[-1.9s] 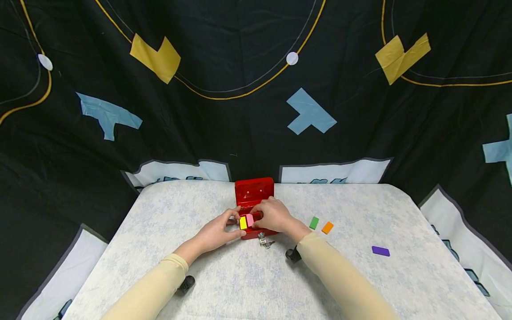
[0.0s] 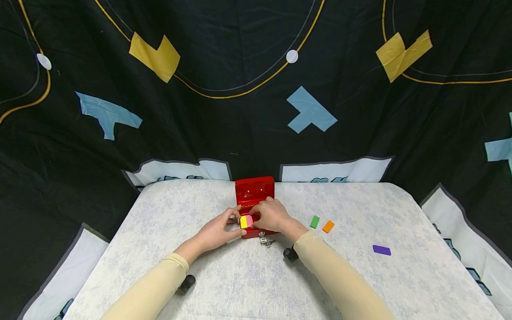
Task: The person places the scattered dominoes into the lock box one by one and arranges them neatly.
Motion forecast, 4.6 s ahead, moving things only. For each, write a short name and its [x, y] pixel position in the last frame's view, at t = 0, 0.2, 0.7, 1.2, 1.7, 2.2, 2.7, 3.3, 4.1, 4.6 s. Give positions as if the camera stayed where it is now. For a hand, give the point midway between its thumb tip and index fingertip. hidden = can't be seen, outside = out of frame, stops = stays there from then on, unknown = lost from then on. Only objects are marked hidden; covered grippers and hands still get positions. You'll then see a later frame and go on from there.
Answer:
right hand: [245, 220] [245, 219] [249, 216] [262, 212] [279, 208] [297, 206] [312, 210] [317, 218] [322, 226] [322, 228]

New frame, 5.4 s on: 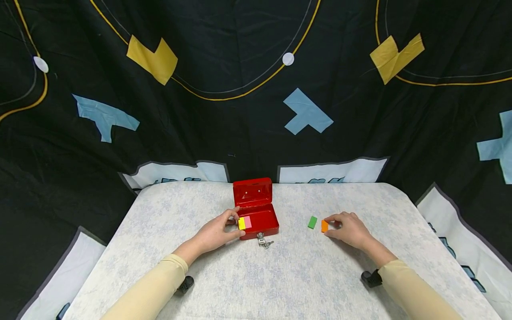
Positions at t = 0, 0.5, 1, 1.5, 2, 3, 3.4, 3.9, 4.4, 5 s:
orange domino: [325, 227] [325, 226] [325, 226] [324, 226] [324, 226] [325, 226] [325, 226] [323, 220] [312, 216] [299, 214]
right hand: [318, 226] [319, 226] [319, 226] [319, 225] [319, 226] [319, 226] [319, 226] [318, 220] [307, 217] [295, 215]

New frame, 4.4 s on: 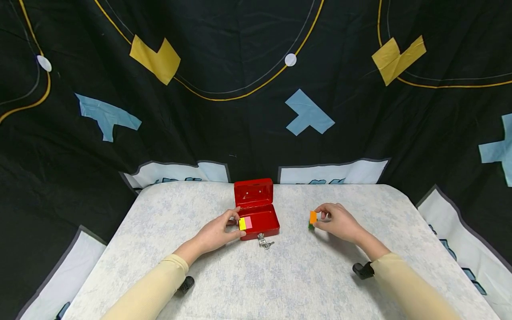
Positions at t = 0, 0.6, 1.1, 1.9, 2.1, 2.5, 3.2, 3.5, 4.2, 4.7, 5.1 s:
orange domino: [313, 217] [300, 215] [292, 216] [282, 217] [280, 216] [276, 216] [269, 216] [267, 216] [264, 216] [261, 216] [259, 216]
right hand: [307, 218] [295, 216] [289, 216] [279, 216] [277, 216] [272, 216] [266, 215] [263, 215] [260, 216] [257, 216] [255, 215]

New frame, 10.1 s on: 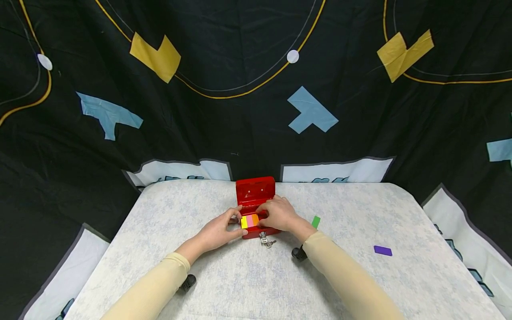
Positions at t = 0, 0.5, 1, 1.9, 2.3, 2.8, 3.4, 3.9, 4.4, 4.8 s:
right hand: [251, 218] [255, 214] [269, 213] [288, 213] [296, 215] [304, 218] [309, 218] [311, 221] stops

